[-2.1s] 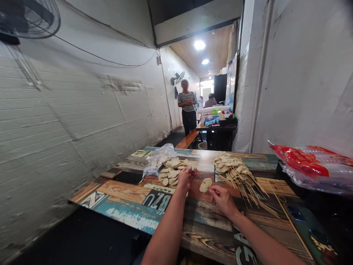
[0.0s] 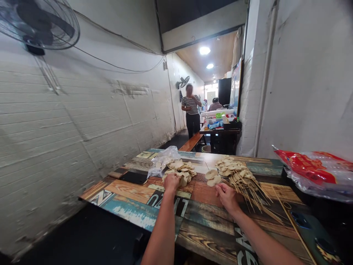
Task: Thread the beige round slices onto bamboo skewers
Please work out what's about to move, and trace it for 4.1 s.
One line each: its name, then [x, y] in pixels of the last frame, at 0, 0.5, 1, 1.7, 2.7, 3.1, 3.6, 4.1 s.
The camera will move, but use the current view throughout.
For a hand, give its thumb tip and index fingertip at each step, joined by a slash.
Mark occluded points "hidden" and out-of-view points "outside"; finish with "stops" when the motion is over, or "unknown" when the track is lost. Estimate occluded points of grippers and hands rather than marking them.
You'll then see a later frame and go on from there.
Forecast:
bamboo skewer with beige slices: hidden [215, 178] [214, 178] [207, 185] stops
beige round slice: hidden [212, 174] [212, 174] [204, 180] stops
beige round slice: hidden hidden [180, 173] [195, 170] [197, 167] [197, 168] [194, 171] [196, 171]
left hand: [180, 178]/[179, 177] [185, 169]/[185, 170] [183, 176]/[184, 171] [195, 168]/[192, 168] [196, 165]/[193, 166] [198, 166]/[192, 167] [196, 167]/[193, 168] [199, 168]/[196, 169]

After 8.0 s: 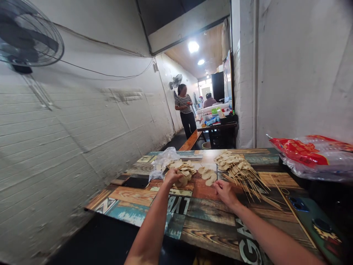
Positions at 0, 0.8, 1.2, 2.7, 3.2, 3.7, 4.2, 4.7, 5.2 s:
bamboo skewer with beige slices: [208, 176] [204, 182] [204, 182] [204, 180] [203, 180] [203, 180] [205, 179] [205, 180] [206, 177]
beige round slice: [207, 174] [202, 180] [202, 180] [202, 178] [201, 178] [202, 178] [203, 178] [203, 178] [204, 175]
beige round slice: [204, 170] [198, 175] [199, 174] [199, 174] [198, 174] [198, 175] [200, 173] [200, 173] hidden
beige round slice: [179, 174] [189, 167] [191, 166] [194, 167] [193, 167] [192, 169] [195, 170] [196, 170] [198, 169]
left hand: [184, 174]/[181, 173] [189, 165]/[188, 168] [191, 165]/[190, 167] [194, 166]/[191, 169] [192, 164]/[191, 169] [192, 166]/[192, 168] [196, 165]/[196, 168] [196, 166]/[195, 167] [193, 164]/[196, 166]

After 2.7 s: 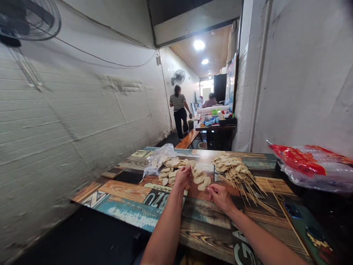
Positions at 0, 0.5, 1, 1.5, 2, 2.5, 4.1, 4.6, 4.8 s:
bamboo skewer with beige slices: [201, 180] [201, 180] [201, 180] [202, 179] [203, 180] [204, 177] [205, 172] [203, 170] [204, 170]

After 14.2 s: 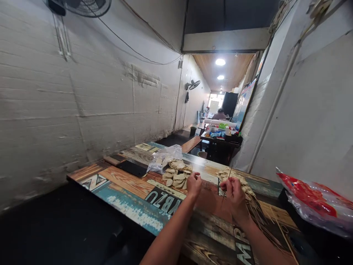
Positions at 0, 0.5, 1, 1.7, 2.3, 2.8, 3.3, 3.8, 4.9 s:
thin bamboo skewer: [228, 177] [221, 187] [220, 189] [220, 188] [221, 188] [222, 188] [224, 188] [210, 195] [208, 193]
beige round slice: hidden hidden hidden hidden hidden [187, 171] [202, 176] [199, 172] [199, 170]
left hand: [199, 176]/[200, 174] [188, 161]/[186, 162] [192, 171]/[189, 172] [191, 169]/[190, 165] [190, 181]/[188, 182] [188, 176]/[187, 178] [200, 177]/[201, 176] [199, 170]/[197, 171] [198, 168]/[196, 169]
right hand: [227, 181]/[226, 182] [222, 197]/[218, 193] [221, 198]/[216, 195] [220, 198]/[216, 196] [221, 196]/[216, 196] [220, 197]/[216, 196] [222, 197]/[216, 192] [214, 198]/[211, 202] [213, 202]/[208, 199]

